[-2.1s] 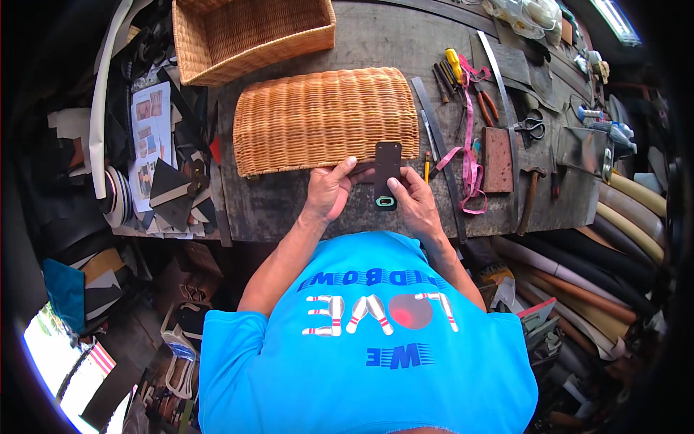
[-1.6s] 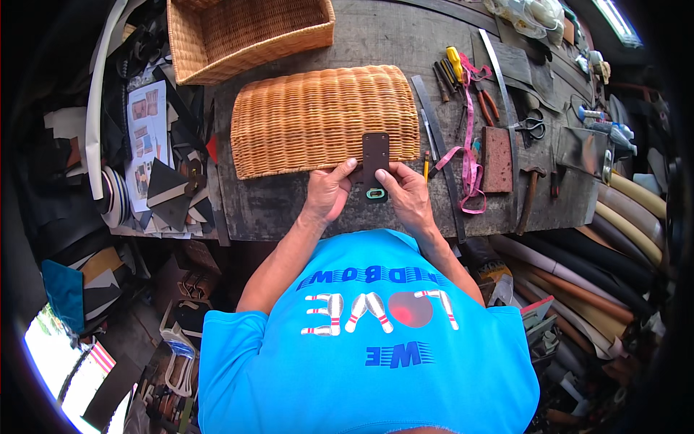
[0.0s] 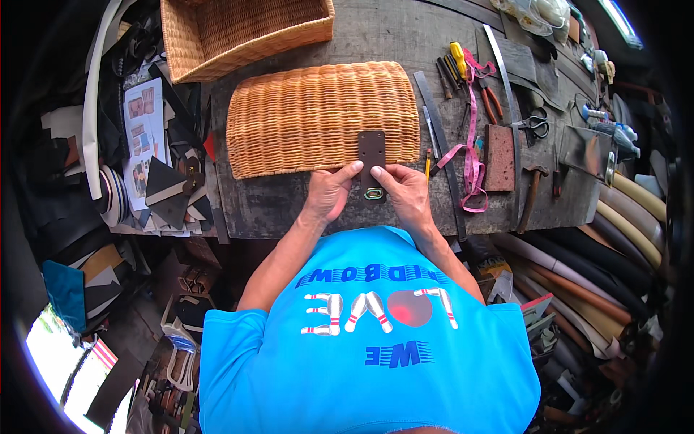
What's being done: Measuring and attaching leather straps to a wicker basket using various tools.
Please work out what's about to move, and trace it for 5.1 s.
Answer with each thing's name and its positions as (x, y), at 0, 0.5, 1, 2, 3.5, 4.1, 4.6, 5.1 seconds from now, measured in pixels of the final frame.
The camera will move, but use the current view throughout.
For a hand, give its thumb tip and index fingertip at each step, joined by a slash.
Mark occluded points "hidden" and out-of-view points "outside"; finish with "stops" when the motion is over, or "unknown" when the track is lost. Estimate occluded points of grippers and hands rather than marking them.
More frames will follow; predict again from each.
left hand: (359, 163)/(356, 144) (364, 164)/(359, 144) (362, 163)/(359, 145) (361, 162)/(354, 138) (367, 148)/(364, 131) (354, 153)/(359, 138) (369, 164)/(367, 143) (368, 157)/(365, 139)

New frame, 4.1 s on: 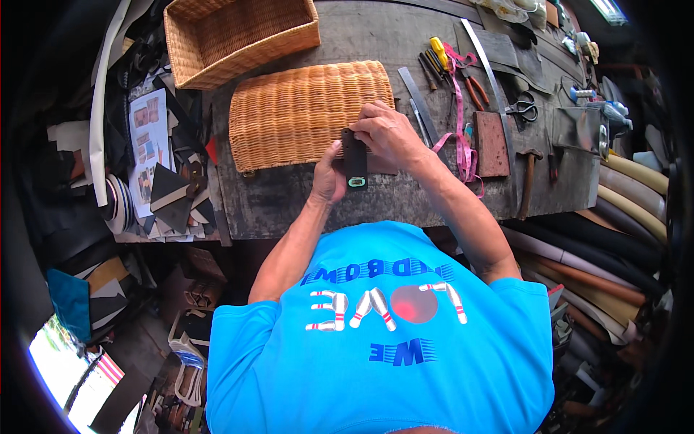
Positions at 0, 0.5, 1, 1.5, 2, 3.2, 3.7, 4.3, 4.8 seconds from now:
curved wicker lid: (310, 115) (311, 113) (310, 110) (310, 111) (312, 109) (314, 109) (312, 102) stops
dark leather strap with buckle: (356, 157) (355, 155) (354, 153) (355, 154) (356, 152) (356, 155) (356, 144) stops
left hand: (346, 145)/(351, 132) (361, 155)/(359, 137) (360, 149)/(356, 133) (363, 151)/(357, 136) (363, 148)/(357, 131) (363, 157)/(357, 140) (363, 139)/(355, 120) (361, 133)/(354, 112) (360, 131)/(355, 110)
right hand: (360, 136)/(357, 127) (362, 131)/(361, 123) (361, 128)/(359, 121) (363, 128)/(360, 122) (364, 133)/(361, 121) (372, 139)/(371, 122) (359, 118)/(409, 75) (355, 106)/(398, 73) (356, 109)/(397, 76)

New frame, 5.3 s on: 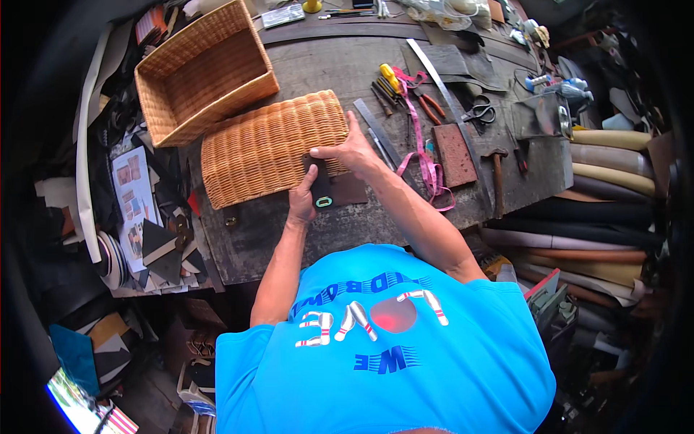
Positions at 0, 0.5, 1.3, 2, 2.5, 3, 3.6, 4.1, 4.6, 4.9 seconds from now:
curved wicker lid: (275, 146) (275, 148) (278, 150) (274, 149) (275, 149) (276, 151) (279, 153) (288, 155) (296, 158) (301, 160)
dark leather strap with buckle: (319, 179) (313, 186) (317, 189) (316, 185) (317, 182) (321, 184) (324, 191) (331, 195) (336, 198) (341, 198)
black and yellow handled awl: (388, 90) (388, 90) (388, 90) (394, 93) (409, 178) (342, 176) (328, 171) (331, 177) (333, 181) (338, 180)
left hand: (316, 167)/(318, 153) (309, 170)/(307, 155) (315, 175)/(312, 160) (314, 169)/(312, 154) (316, 165)/(314, 151) (319, 168)/(319, 156) (323, 176)/(323, 162) (330, 181)/(331, 171) (337, 187)/(337, 175) (341, 189)/(341, 179)
right hand: (315, 152)/(354, 115) (312, 161)/(353, 122) (391, 96)/(394, 90) (397, 99)/(400, 87) (398, 185)/(405, 173) (343, 180)/(340, 160) (336, 177)/(338, 169) (345, 190)/(345, 178) (339, 186)/(345, 176) (339, 182)/(349, 174)

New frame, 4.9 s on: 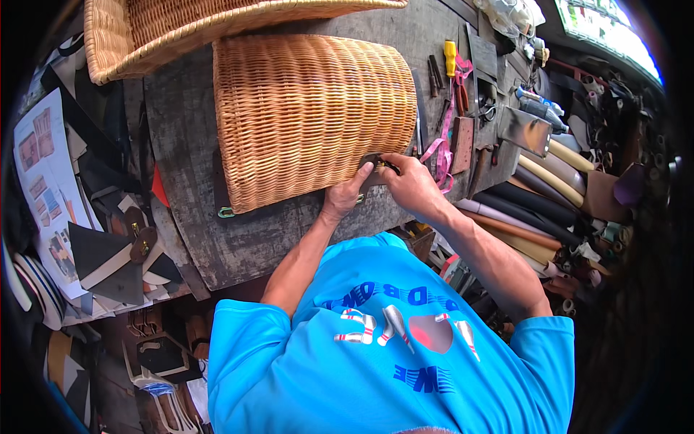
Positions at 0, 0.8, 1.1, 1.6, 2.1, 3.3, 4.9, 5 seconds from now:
curved wicker lid: (312, 115) (316, 113) (312, 113) (307, 107) (302, 100) (305, 100) (247, 134) (251, 136)
dark leather strap with buckle: (367, 177) (370, 172) (365, 172) (354, 169) (346, 163) (345, 171) (298, 212) (305, 213)
black and yellow handled awl: (387, 166) (381, 163) (382, 161) hidden hidden hidden (304, 232) (313, 233)
clear plastic bag of rivets: (506, 16) (506, 16) (506, 16) (506, 16) (506, 16) (506, 16) outside outside
left hand: (369, 167)/(367, 152) (374, 165)/(368, 147) (368, 164)/(365, 148) (360, 157)/(353, 136) (349, 148)/(344, 130) (350, 148)/(350, 133) (293, 197)/(283, 187) (304, 204)/(289, 187)
right hand: (387, 169)/(388, 154) (389, 175)/(387, 154) (385, 169)/(383, 154) (372, 160)/(374, 157) (369, 162)/(375, 156) (368, 167)/(366, 163) (482, 19)/(479, 18) (482, 14)/(479, 13)

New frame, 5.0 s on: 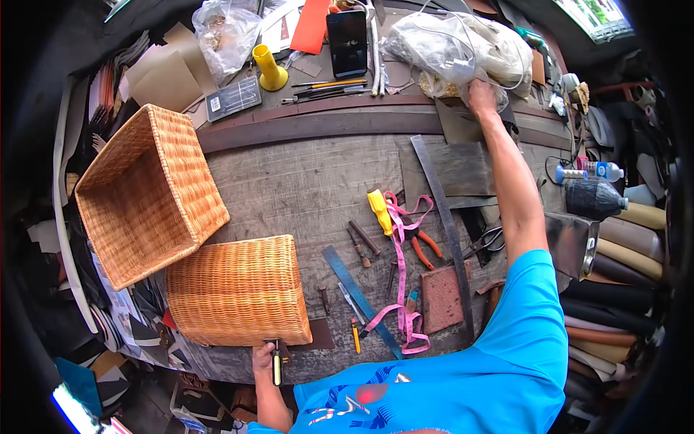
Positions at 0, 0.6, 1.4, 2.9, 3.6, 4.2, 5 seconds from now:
black and yellow handled awl: (276, 367) (278, 364) (284, 359) (290, 355) (286, 362) stops
handful of brass rivets: hidden hidden (419, 134) (313, 203) stops
left hand: (271, 346)/(270, 329) (273, 344)/(268, 322) (276, 341)/(272, 319) (281, 338)/(277, 314) (279, 342)/(274, 319) stops
right hand: (474, 88)/(472, 87) (473, 88)/(472, 85) (432, 125)/(429, 119) (323, 190)/(316, 185) (448, 82)/(441, 76) (457, 90)/(448, 80) (443, 80)/(435, 77)

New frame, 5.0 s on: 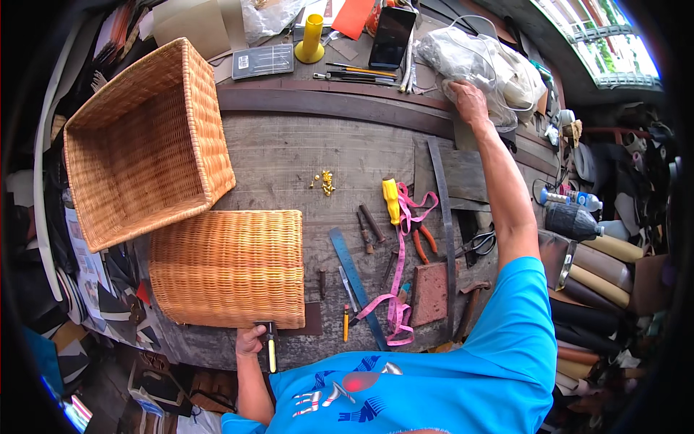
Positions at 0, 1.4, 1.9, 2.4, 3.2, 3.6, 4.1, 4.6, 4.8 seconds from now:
black and yellow handled awl: (271, 352) (268, 353) (267, 353) (268, 352) (282, 339) (287, 331) stops
handful of brass rivet caps: hidden hidden hidden (459, 91) (298, 160) stops
left hand: (264, 329)/(258, 304) (262, 331)/(256, 304) (261, 331)/(256, 305) (261, 330)/(256, 306) (271, 321)/(267, 293) (273, 317)/(271, 290) unknown
right hand: (459, 92)/(451, 87) (454, 90)/(450, 85) (457, 91)/(454, 92) (460, 83)/(463, 80) (310, 164)/(302, 159) (317, 156)/(305, 150) (330, 160)/(330, 156) (324, 171)/(326, 167) (323, 163)/(327, 159)

